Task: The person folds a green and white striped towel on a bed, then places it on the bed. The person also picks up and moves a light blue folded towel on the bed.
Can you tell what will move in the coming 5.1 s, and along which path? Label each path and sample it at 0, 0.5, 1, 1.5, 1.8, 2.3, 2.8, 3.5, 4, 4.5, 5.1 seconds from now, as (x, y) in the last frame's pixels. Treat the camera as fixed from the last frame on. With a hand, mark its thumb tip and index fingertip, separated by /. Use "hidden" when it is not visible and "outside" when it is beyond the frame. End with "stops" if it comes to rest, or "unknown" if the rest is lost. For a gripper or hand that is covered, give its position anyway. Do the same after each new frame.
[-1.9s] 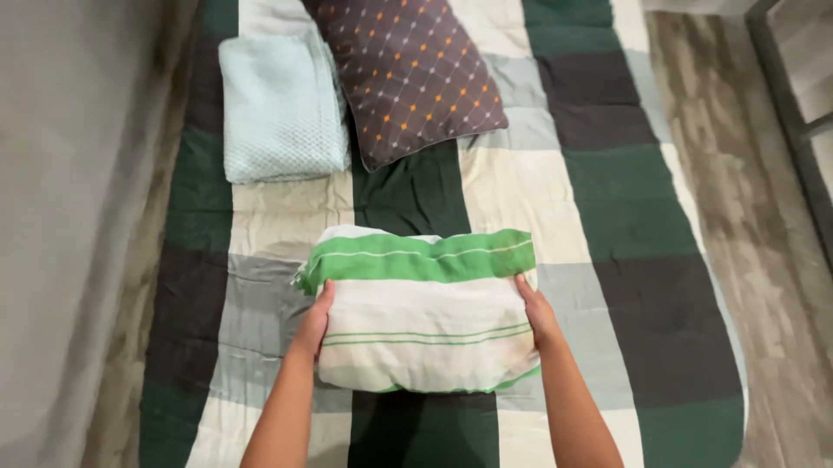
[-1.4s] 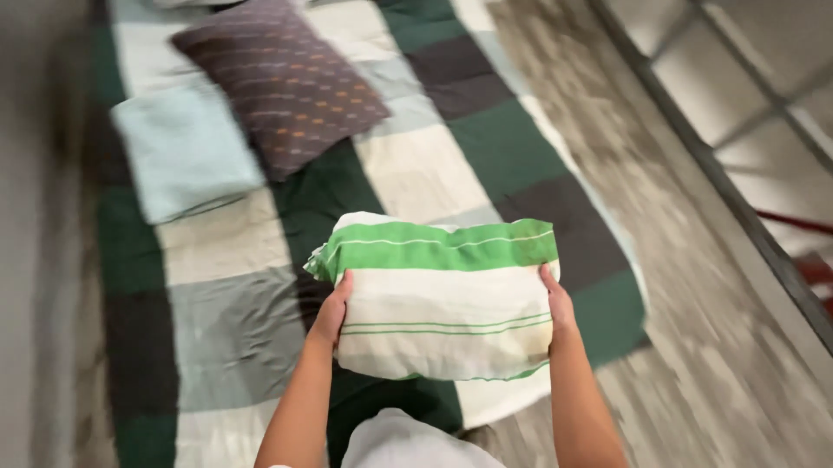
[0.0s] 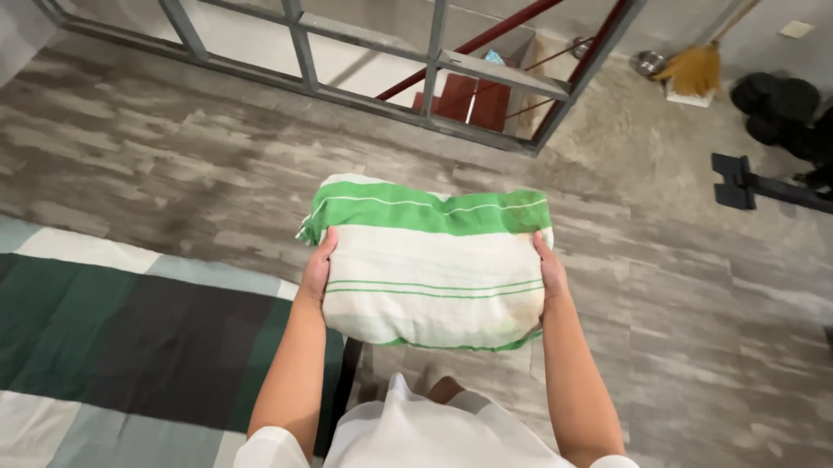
green and white striped towel: (432, 264) (371, 243) (308, 255) (242, 263) (194, 268) (101, 270) outside outside outside outside outside
left hand: (333, 227)/(359, 224) (250, 227)/(271, 216) (179, 259)/(197, 241) (93, 271)/(115, 255) (21, 273)/(40, 259) outside outside outside outside outside outside
right hand: (535, 233)/(514, 233) (452, 163)/(434, 170) (353, 133)/(341, 147) (243, 116)/(235, 132) (162, 107)/(159, 127) (24, 88)/(21, 108) outside outside outside outside outside

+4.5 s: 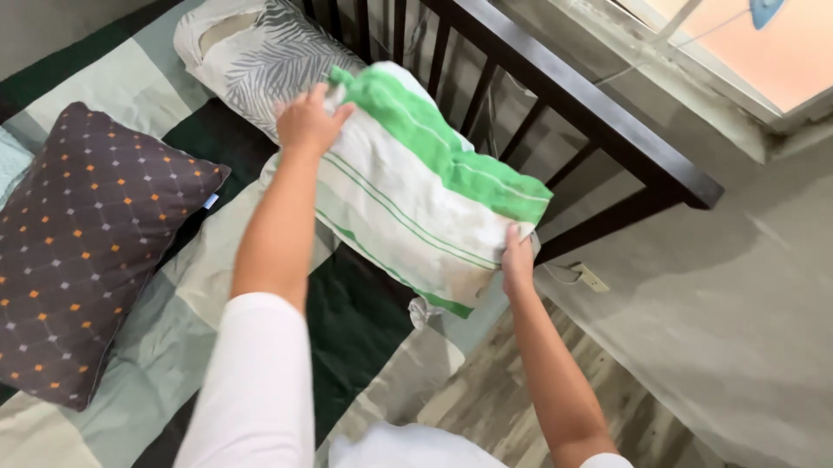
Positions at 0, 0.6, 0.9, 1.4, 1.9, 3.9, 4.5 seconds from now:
left hand: (352, 109)/(325, 89) (322, 212)/(328, 216) (245, 375)/(254, 364) outside outside outside unknown
right hand: (513, 226)/(513, 217) (470, 238)/(477, 223) (412, 310)/(406, 298) outside outside outside unknown

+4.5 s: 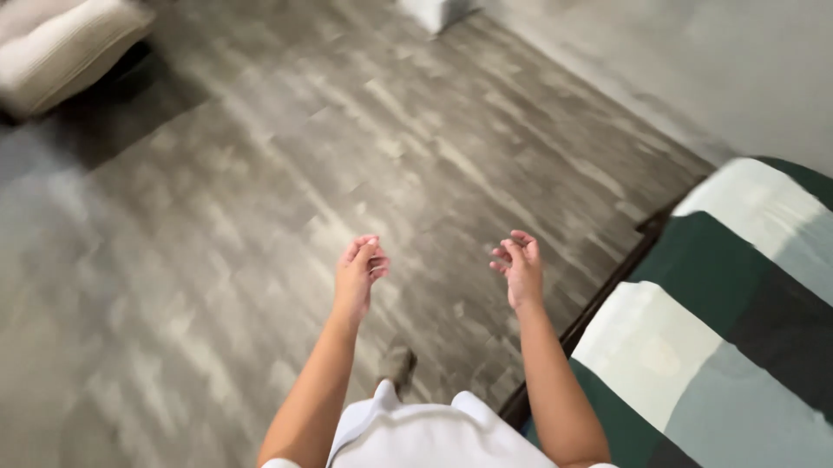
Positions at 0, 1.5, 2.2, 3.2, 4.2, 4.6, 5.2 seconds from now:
left hand: (372, 244)/(375, 242) outside outside outside outside outside outside
right hand: (509, 242)/(513, 234) (711, 37)/(716, 45) (818, 12)/(819, 14) outside outside outside outside

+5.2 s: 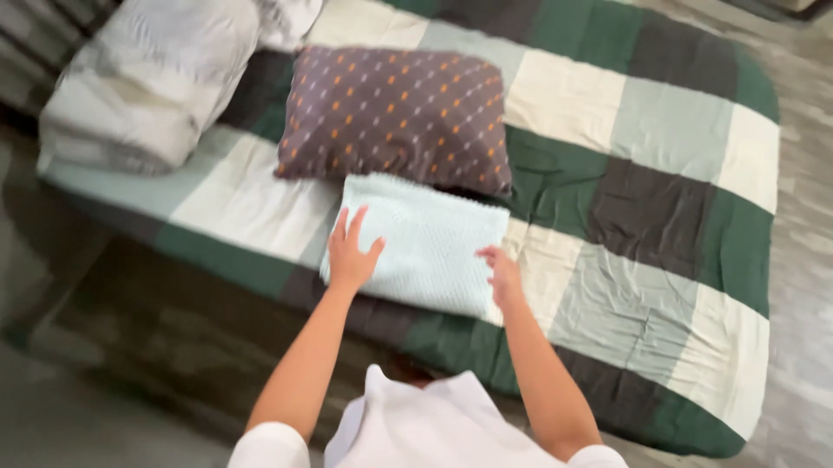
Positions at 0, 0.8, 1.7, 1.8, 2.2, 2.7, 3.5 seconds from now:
light blue folded towel: (419, 244) (408, 239) (392, 208) (366, 205) (261, 199) (134, 102) (171, 97)
left hand: (383, 243)/(364, 210) (359, 244)/(318, 223) (308, 241)/(318, 230) (289, 251)/(297, 232) (207, 256)/(207, 234) (112, 167)/(110, 159) (217, 193)/(215, 191)
right hand: (493, 250)/(481, 250) (465, 244)/(477, 253) (468, 205)/(474, 185) (441, 191)/(447, 170) (316, 154)/(326, 127) (159, 27)/outside (303, 145)/(310, 124)

